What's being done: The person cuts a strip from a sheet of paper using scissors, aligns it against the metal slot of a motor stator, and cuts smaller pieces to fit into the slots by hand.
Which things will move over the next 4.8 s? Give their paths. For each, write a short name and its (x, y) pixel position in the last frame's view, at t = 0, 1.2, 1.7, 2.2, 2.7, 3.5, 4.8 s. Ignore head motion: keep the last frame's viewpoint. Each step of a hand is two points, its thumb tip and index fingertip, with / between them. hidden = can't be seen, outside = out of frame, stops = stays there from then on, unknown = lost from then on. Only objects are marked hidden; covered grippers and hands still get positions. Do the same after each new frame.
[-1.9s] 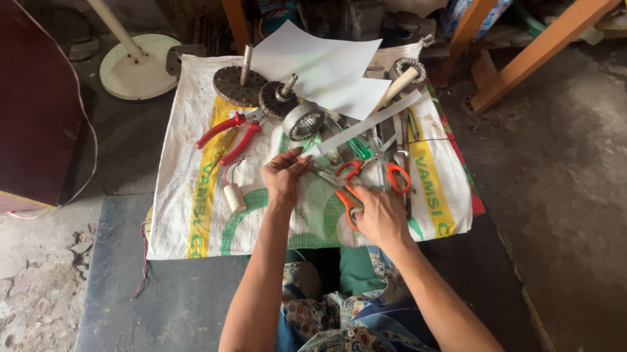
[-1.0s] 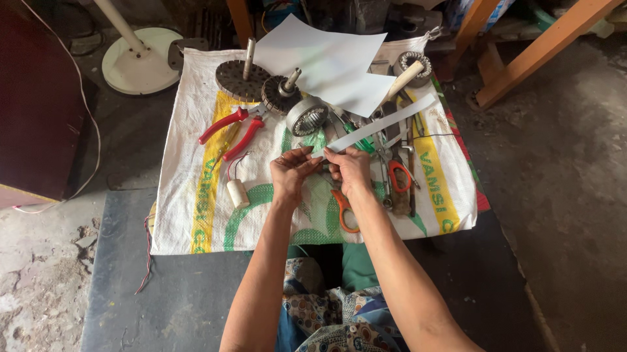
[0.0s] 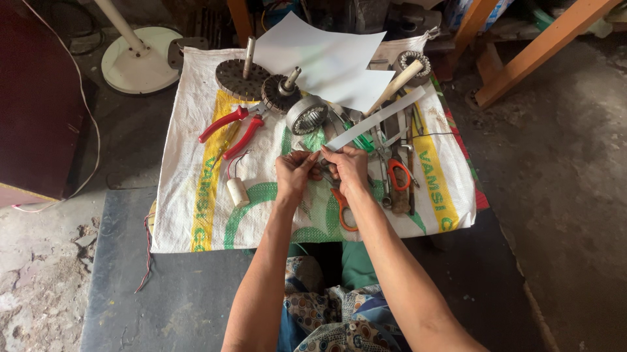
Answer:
long white paper strip: (375, 118) (364, 116) stops
large orange-handled scissors: (338, 193) (361, 201) (357, 195) (338, 176) stops
right hand: (323, 149)/(326, 153) (374, 229)/(374, 212) (378, 220)/(371, 212) (350, 196)/(349, 194) (349, 192)/(349, 193) (348, 191)/(349, 194) (347, 198)/(347, 190)

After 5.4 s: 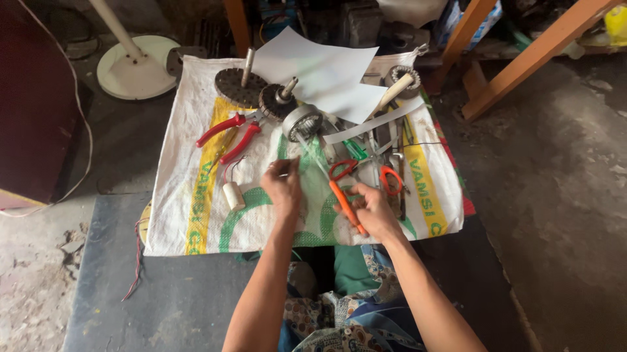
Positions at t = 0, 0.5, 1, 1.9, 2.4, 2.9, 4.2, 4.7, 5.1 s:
long white paper strip: (375, 121) (375, 121) (382, 120) (368, 123) stops
small white paper piece: hidden hidden (277, 159) (316, 155) stops
left hand: (297, 160)/(294, 162) (280, 162)/(273, 153) (279, 160)/(274, 157) (309, 152)/(308, 157) (309, 158)/(308, 159) (310, 160)/(308, 157) (311, 156)/(311, 159) stops
right hand: (349, 210)/(342, 196) (343, 207)/(348, 187) (342, 130)/(345, 134) (320, 153)/(324, 141) (319, 153)/(332, 136) stops

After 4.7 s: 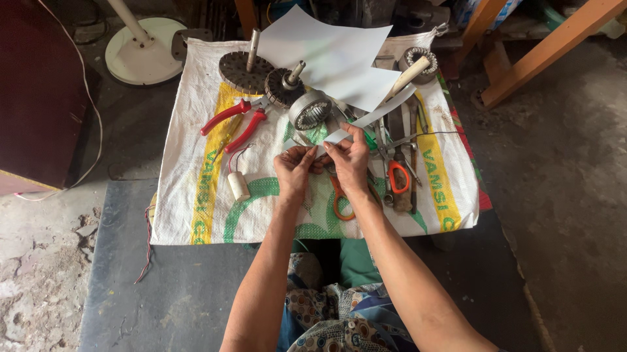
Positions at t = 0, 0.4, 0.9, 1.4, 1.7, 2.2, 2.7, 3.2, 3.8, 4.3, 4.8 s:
long white paper strip: (371, 115) (373, 116) (374, 119) (372, 119) (364, 117) (357, 117) (356, 116) (358, 117) (359, 118) (362, 120) (366, 121)
large orange-handled scissors: (335, 180) (335, 180) (335, 180) (335, 180) (337, 177) (345, 192) (360, 196) (343, 183) stops
right hand: (326, 142)/(340, 124) (326, 142)/(341, 125) (326, 141)/(342, 124) (323, 142)/(338, 125) (337, 187)/(351, 167) (366, 217)/(367, 198) (379, 227)/(372, 206) (357, 202)/(356, 197) (353, 201)/(356, 201) (352, 197)/(354, 198) (349, 197)/(351, 199)

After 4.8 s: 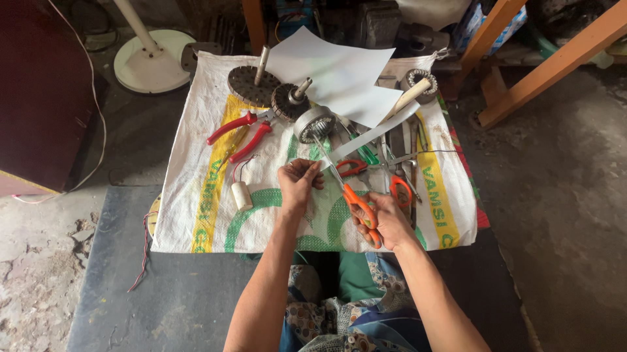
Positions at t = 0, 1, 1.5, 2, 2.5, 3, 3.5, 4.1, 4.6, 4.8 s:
long white paper strip: (372, 134) (378, 130) (374, 128) (375, 124) (381, 126) (376, 129) (383, 125) (380, 124) (376, 123) (374, 123)
small white paper piece: (324, 162) hidden hidden hidden hidden (312, 159) (303, 162) (317, 157) stops
left hand: (318, 163)/(319, 167) (296, 152)/(299, 163) (286, 156)/(283, 160) (296, 163)/(294, 155) (299, 151)/(295, 149) (312, 158)/(307, 155) (302, 163)/(297, 155) (313, 161)/(309, 162) stops
right hand: (354, 207)/(356, 209) (339, 153)/(344, 163) (330, 150)/(330, 148) (321, 157)/(322, 152) (328, 152)/(329, 149) (323, 158)/(325, 151) (326, 157)/(332, 149) (327, 154)/(331, 150) stops

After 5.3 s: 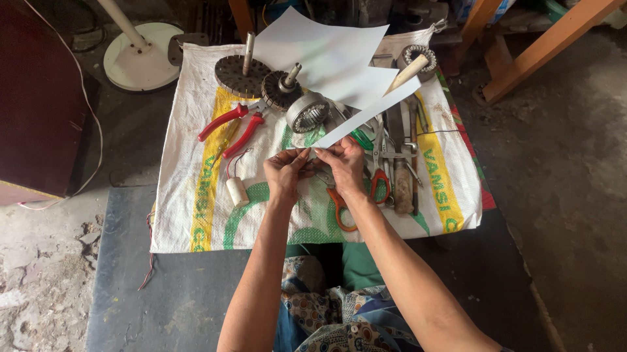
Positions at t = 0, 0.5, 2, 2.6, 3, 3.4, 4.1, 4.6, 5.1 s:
long white paper strip: (367, 113) (362, 117) (362, 114) (363, 114) (350, 113) (347, 108) (343, 105) (342, 109) (343, 115)
small white paper piece: (312, 153) (312, 152) (311, 151) (307, 152) (305, 153) (302, 149) (299, 146) (300, 148) (303, 149)
left hand: (306, 150)/(308, 152) (307, 152)/(308, 153) (305, 153)/(306, 154) (306, 153)/(305, 155) (300, 153)/(299, 154) stops
right hand: (317, 150)/(320, 141) (318, 152)/(320, 142) (318, 149)/(321, 141) (312, 153)/(315, 143) (334, 213)/(339, 196) (352, 224)/(355, 196) (355, 225)/(356, 211) (352, 213)/(349, 205) (348, 201)/(344, 197)

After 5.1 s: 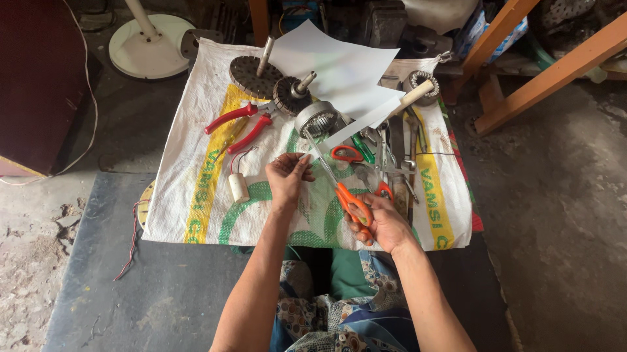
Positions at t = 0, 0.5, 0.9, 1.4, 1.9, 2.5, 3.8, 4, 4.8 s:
long white paper strip: (357, 125) (358, 124) (360, 124) (360, 126) (360, 127) (365, 125) (367, 130) stops
left hand: (307, 157)/(306, 158) (306, 157)/(306, 157) (308, 157)/(307, 158) (309, 158)/(308, 159) (309, 158)/(309, 159) (309, 158)/(309, 160) (312, 158)/(311, 161) (310, 158)/(310, 160) (289, 153)/(284, 154)
right hand: (355, 207)/(350, 203) (354, 208)/(351, 204) (355, 208)/(349, 205) (351, 208)/(351, 210) (352, 210)/(353, 211) (351, 209)/(353, 208) (353, 205)/(353, 205) (352, 206)/(352, 205) (327, 156)/(328, 143)

